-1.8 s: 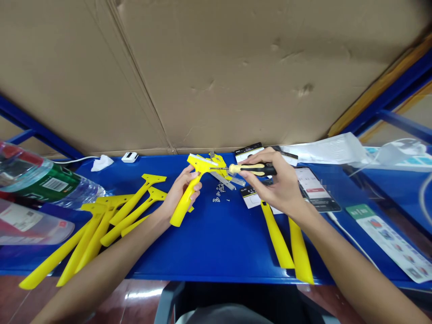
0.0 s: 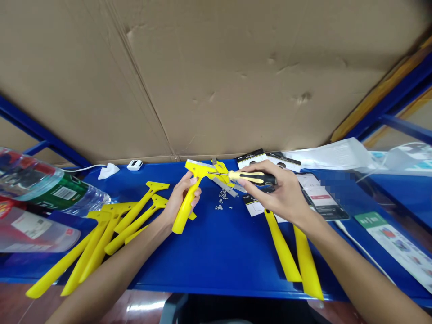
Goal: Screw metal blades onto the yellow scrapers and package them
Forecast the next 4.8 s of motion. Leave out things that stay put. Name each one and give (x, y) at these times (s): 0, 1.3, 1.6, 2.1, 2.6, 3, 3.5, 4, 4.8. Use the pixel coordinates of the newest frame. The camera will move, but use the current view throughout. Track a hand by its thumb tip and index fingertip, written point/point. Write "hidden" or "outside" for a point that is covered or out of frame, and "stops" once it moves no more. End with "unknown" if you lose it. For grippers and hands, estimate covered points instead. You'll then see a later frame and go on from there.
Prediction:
yellow scraper with metal blade: (190, 197) (202, 205) (200, 203) (199, 207) (190, 195) (193, 192) (195, 195) stops
black and yellow screwdriver: (244, 176) (257, 168) (261, 169) (277, 178) (247, 171) (247, 174) (246, 177) (244, 180) (244, 182)
left hand: (197, 179)/(198, 169) (211, 192)/(211, 185) (209, 190)/(210, 178) (204, 195)/(212, 178) (199, 178)/(194, 172) (199, 176)/(192, 173) (202, 179)/(194, 176) (205, 180)/(197, 178) (208, 181)/(199, 180)
right hand: (242, 182)/(244, 173) (232, 190)/(252, 185) (236, 189)/(254, 182) (236, 195)/(260, 191) (244, 175)/(247, 173) (246, 177)/(244, 172) (244, 179)/(241, 175) (242, 186)/(239, 179) (238, 186)/(243, 182)

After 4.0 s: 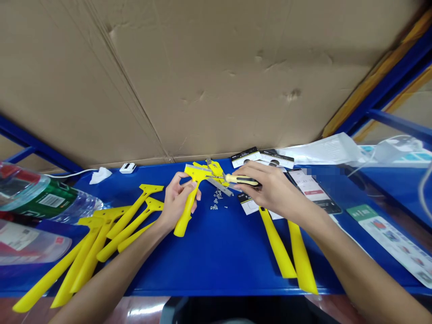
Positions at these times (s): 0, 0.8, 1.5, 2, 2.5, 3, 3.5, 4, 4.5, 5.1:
left hand: (198, 181)/(190, 180) (201, 182)/(192, 181) (199, 181)/(190, 179) (199, 181)/(190, 179) (203, 183)/(194, 181) (205, 185)/(196, 183) stops
right hand: (234, 185)/(231, 178) (231, 185)/(235, 181) (235, 181)/(236, 178) (231, 183)/(235, 176) (232, 185)/(239, 168) (235, 183)/(242, 165) (234, 180)/(242, 170) stops

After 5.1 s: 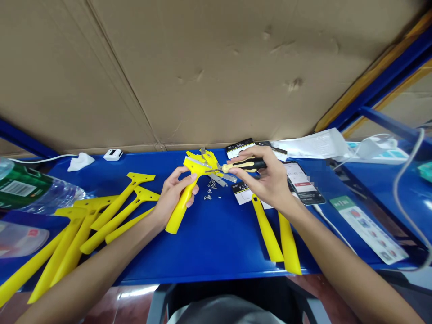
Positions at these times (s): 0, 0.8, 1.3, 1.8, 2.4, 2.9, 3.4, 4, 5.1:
yellow scraper with metal blade: (186, 193) (185, 193) (183, 190) (168, 184) (174, 185) (176, 185) (182, 189) (199, 212) (199, 216)
black and yellow screwdriver: (237, 167) (234, 168) (241, 164) (245, 169) (240, 171) (240, 172) (263, 160) (287, 151) (257, 164)
left hand: (199, 174)/(193, 171) (198, 173)/(192, 170) (194, 171)/(188, 167) (175, 164)/(171, 162) (184, 166)/(181, 161) (187, 166)/(182, 162) (195, 170)/(195, 165) (217, 196)/(219, 196) (219, 202)/(219, 202)
right hand: (232, 171)/(239, 157) (228, 175)/(235, 167) (237, 164)/(253, 152) (237, 159)/(250, 152) (232, 164)/(245, 157) (231, 165)/(245, 157) (258, 146)/(279, 143) (294, 130)/(313, 132) (253, 150)/(272, 147)

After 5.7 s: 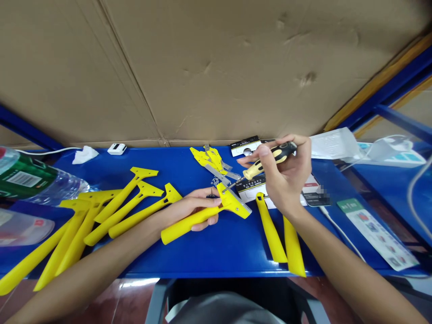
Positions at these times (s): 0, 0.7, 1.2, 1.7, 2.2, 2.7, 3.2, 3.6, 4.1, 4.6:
black and yellow screwdriver: (262, 165) (275, 169) (265, 175) (258, 175) (238, 168) (234, 166) (241, 163) (238, 163) (238, 165) (241, 167)
left hand: (223, 201)/(225, 200) (224, 199)/(221, 197) (224, 199)/(222, 197) (224, 198)/(221, 196) (222, 193)/(215, 190) stops
right hand: (259, 150)/(278, 146) (269, 160)/(298, 158) (252, 172)/(285, 161) (243, 179)/(271, 157) (231, 187)/(240, 138) (231, 180)/(244, 136) (240, 180)/(255, 132) (238, 179)/(251, 135) (239, 178)/(247, 142) (241, 182)/(250, 141)

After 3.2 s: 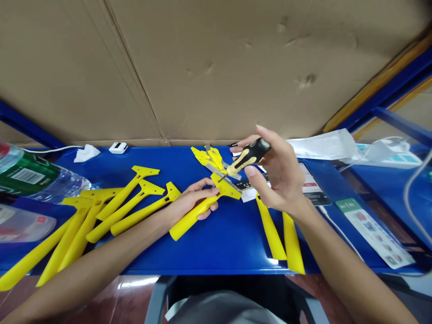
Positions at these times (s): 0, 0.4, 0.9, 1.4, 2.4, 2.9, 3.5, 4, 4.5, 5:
right hand: (241, 178)/(257, 131) (240, 177)/(253, 134) (241, 176)/(249, 141) (243, 180)/(253, 140) (238, 181)/(244, 138) (235, 182)/(244, 146) (233, 184)/(246, 141) (236, 183)/(250, 134) (237, 182)/(252, 133) (238, 180)/(250, 135)

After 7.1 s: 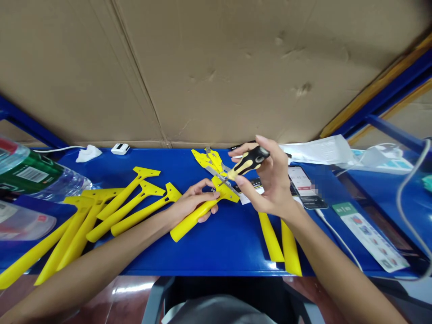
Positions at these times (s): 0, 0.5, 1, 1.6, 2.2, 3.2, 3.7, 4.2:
yellow scraper with metal blade: (204, 208) (204, 206) (203, 205) (204, 206) (203, 206) (179, 177) (183, 178) (186, 183)
black and yellow screwdriver: (244, 166) (242, 167) (239, 167) (243, 162) (238, 168) (267, 146) (268, 157) (257, 144)
left hand: (222, 192)/(215, 190) (222, 191)/(215, 189) (218, 189)/(211, 186) (221, 190)/(212, 188) (219, 189)/(211, 186) (185, 159)/(182, 156) (188, 156)/(188, 155) (192, 160)/(193, 159)
right hand: (234, 186)/(257, 140) (229, 186)/(254, 143) (230, 184)/(245, 150) (227, 177)/(250, 140) (228, 181)/(247, 147) (270, 139)/(286, 133) (260, 142)/(263, 145) (251, 148)/(257, 148)

